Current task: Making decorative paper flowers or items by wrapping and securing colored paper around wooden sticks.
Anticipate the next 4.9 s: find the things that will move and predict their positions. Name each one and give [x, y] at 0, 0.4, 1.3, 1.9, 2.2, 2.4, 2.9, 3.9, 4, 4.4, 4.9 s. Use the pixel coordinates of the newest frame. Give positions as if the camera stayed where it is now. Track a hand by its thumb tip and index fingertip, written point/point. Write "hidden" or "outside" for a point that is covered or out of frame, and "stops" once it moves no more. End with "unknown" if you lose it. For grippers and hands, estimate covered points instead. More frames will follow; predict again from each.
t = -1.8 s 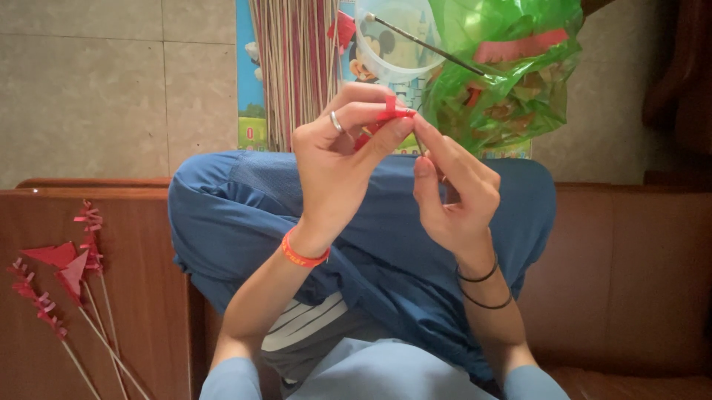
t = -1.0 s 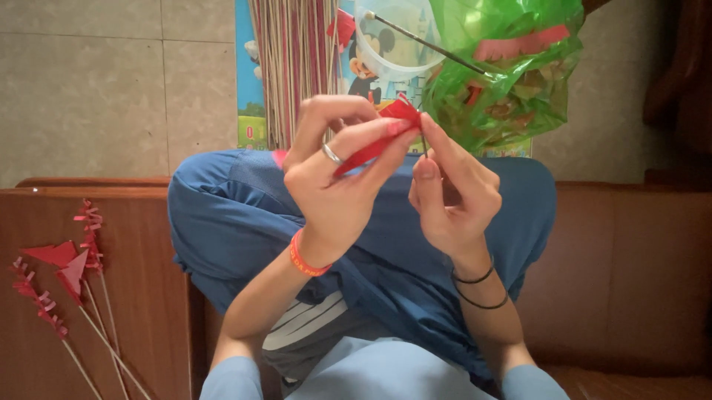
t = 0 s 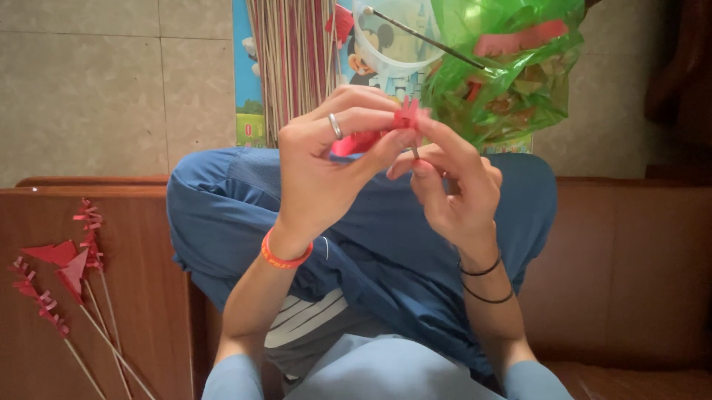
red fringed paper strip: [398, 120] [407, 120] [394, 108] [388, 93] [398, 102] [392, 93] [406, 93] [405, 113] [407, 115] [416, 109] [403, 101]
thin wooden stick: [415, 152] [413, 155] [416, 145] [412, 132] [414, 145] [411, 146] [424, 147] [444, 165] [444, 163] [437, 155] [428, 151]
left hand: [404, 134]/[401, 116] [405, 142]/[398, 124] [402, 135]/[396, 119] [390, 117]/[390, 104] [402, 133]/[407, 110] [398, 128]/[401, 110] [415, 138]/[415, 116] [417, 145]/[420, 126] [414, 147]/[416, 127] [414, 143]/[416, 119] [403, 136]/[403, 116]
right hand: [416, 158]/[426, 116] [418, 162]/[453, 108] [427, 152]/[421, 134] [423, 156]/[418, 128] [424, 155]/[418, 131] [411, 162]/[416, 127] [419, 153]/[431, 134] [421, 158]/[439, 145] [427, 157]/[441, 146] [427, 153]/[434, 137] [428, 157]/[428, 139]

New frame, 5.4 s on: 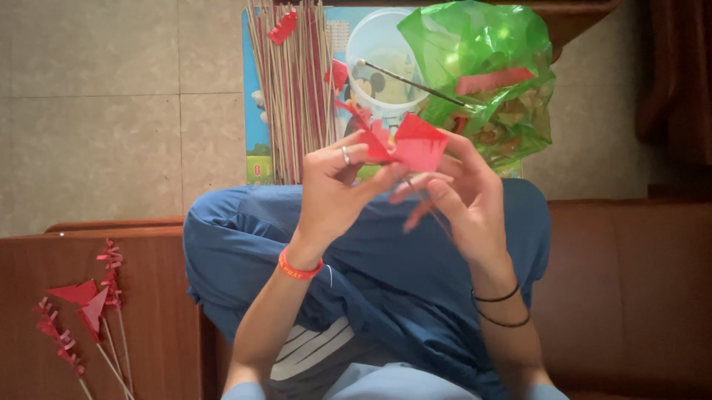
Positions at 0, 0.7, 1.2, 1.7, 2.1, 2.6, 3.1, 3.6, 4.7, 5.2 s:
red fringed paper strip: [400, 142] [412, 146] [416, 146] [398, 139] [384, 140] [367, 123] [366, 123] [360, 123] [370, 124] [377, 115]
thin wooden stick: [418, 191] [422, 182] [419, 180] [413, 182] [411, 179] [395, 168] [400, 169] [402, 168] [407, 178] [410, 175]
left hand: [398, 174]/[397, 158] [395, 160]/[387, 131] [398, 167]/[377, 125] [394, 163]/[373, 108] [392, 162]/[369, 100] [375, 149]/[345, 101] [383, 152]/[353, 97] [389, 152]/[354, 87] [392, 156]/[353, 88] [397, 164]/[361, 91]
right hand: [431, 179]/[428, 131] [428, 166]/[426, 150] [424, 167]/[422, 151] [428, 189]/[443, 127] [422, 186]/[425, 124] [420, 194]/[432, 160] [426, 195]/[435, 147] [425, 191]/[441, 145] [422, 194]/[441, 139] [427, 193]/[457, 134]

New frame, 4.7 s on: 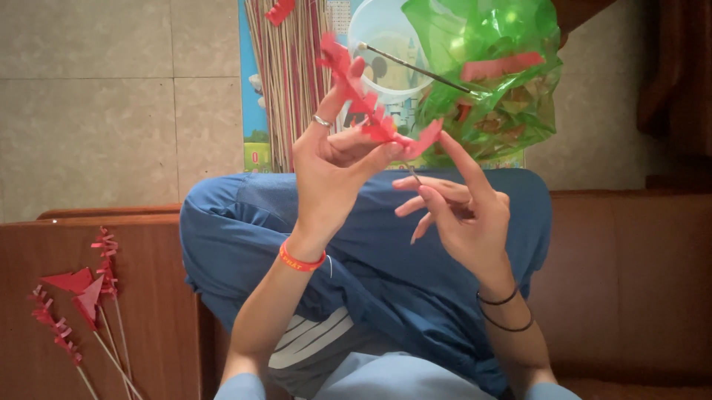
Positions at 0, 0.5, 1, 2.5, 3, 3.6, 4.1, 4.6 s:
red fringed paper strip: [370, 111] [379, 101] [385, 90] [379, 91] [371, 82] [320, 54] [312, 52] [324, 42]
thin wooden stick: [409, 169] [412, 166] [409, 163] [409, 159] [411, 159] [361, 119] [349, 114] [353, 126]
left hand: [394, 146]/[353, 71] [399, 155]/[361, 75] [397, 149]/[374, 86] [401, 152]/[362, 86] [401, 145]/[357, 77] [357, 107]/[298, 43] [343, 109]/[299, 55] [348, 114]/[307, 49]
right hand: [424, 186]/[446, 128] [429, 185]/[463, 123] [420, 189]/[469, 129] [427, 178]/[455, 116] [419, 184]/[474, 121] [408, 66]/[393, 74] [370, 55]/[375, 51] [372, 57]/[377, 56]

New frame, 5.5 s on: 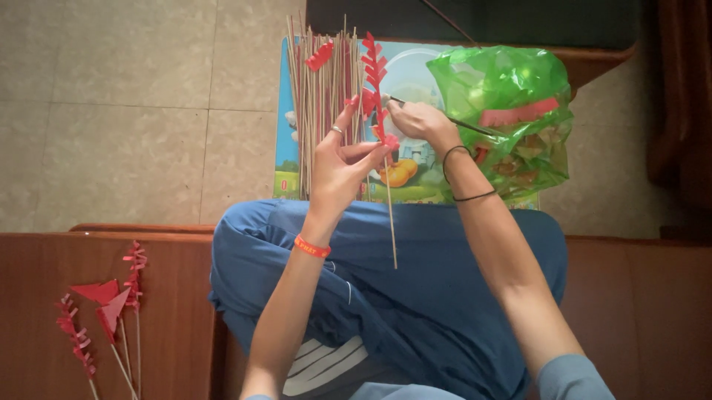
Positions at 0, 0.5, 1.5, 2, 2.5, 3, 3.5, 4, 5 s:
red fringed paper strip: [376, 89] [376, 84] [374, 83] [382, 84] [382, 80] [370, 81] [372, 80] [326, 85] [118, 272]
thin wooden stick: [385, 158] [384, 153] [385, 147] [396, 153] [391, 152] [390, 149] [392, 152] [350, 168] [137, 342]
left hand: [384, 147]/[354, 97] [382, 144]/[350, 95] [387, 132]/[354, 96] [395, 136]/[366, 92] [392, 134]/[363, 92] [382, 128]/[347, 91] [385, 132]/[358, 93] [362, 188]/[356, 151] [146, 300]/[142, 303]
right hand: [390, 102]/[396, 115] [390, 106]/[399, 117] [453, 133]/[412, 131] [436, 147]/[406, 134] [438, 161]/[443, 120] [397, 190]/[429, 141] [406, 193]/[431, 143] [379, 210]/[413, 158] [378, 229]/[378, 201]

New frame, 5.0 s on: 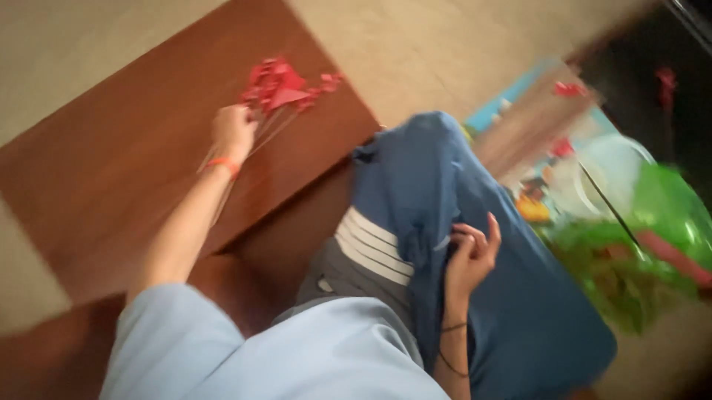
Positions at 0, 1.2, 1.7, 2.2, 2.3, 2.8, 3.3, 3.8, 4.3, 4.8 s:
red fringed paper strip: [265, 84] [233, 85] stops
thin wooden stick: [239, 139] [325, 165] stops
red fringed paper strip: [674, 256] [674, 256] [674, 256] [674, 256] [674, 256] [674, 256] [653, 264] [701, 272] [662, 284] [638, 295]
left hand: [255, 122]/[251, 120] [528, 222]/[522, 215] [527, 224]/[513, 214] [506, 183]/[510, 161] [492, 171]/[502, 159] [519, 176]/[517, 166] [580, 149]/[611, 132] [549, 139]/[552, 144] [563, 160]/[563, 163] [558, 158]/[566, 162]
right hand: [473, 235]/[496, 216] [588, 280]/[603, 266] [590, 275]/[596, 267] [582, 272]/[590, 265] [578, 273]/[586, 264] [670, 313]/[672, 303] [670, 280]/outside [694, 302]/outside [701, 314]/outside [704, 323]/outside

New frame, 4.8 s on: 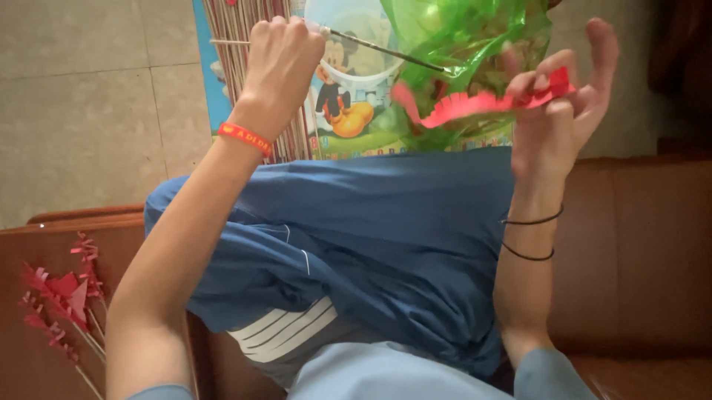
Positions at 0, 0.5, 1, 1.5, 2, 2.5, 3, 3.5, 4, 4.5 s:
red fringed paper strip: [481, 103] [482, 125] [468, 176] [394, 197] [372, 164] [364, 169] [319, 181] [276, 169] [259, 140] [216, 126]
thin wooden stick: [273, 42] [287, 57] [291, 87] [296, 124] [302, 103] [323, 116] [310, 151] [355, 130] [452, 125] [423, 193]
left hand: [303, 50]/[312, 45] [311, 62]/[313, 64] [296, 72]/[300, 75] [295, 130]/[302, 108] [293, 127]/[298, 99] [314, 134]/[316, 112] [350, 156]/[342, 145] [347, 164]/[332, 148] [321, 143]/[310, 132] [329, 113]/[315, 105]
right hand: [541, 84]/[596, 16] [522, 99]/[548, 38] [490, 94]/[527, 40] [432, 111]/[461, 56] [440, 115]/[469, 63] [424, 121]/[460, 60] [364, 151]/[413, 94] [341, 154]/[357, 124] [475, 110]/[461, 98] [429, 180]/[415, 159]

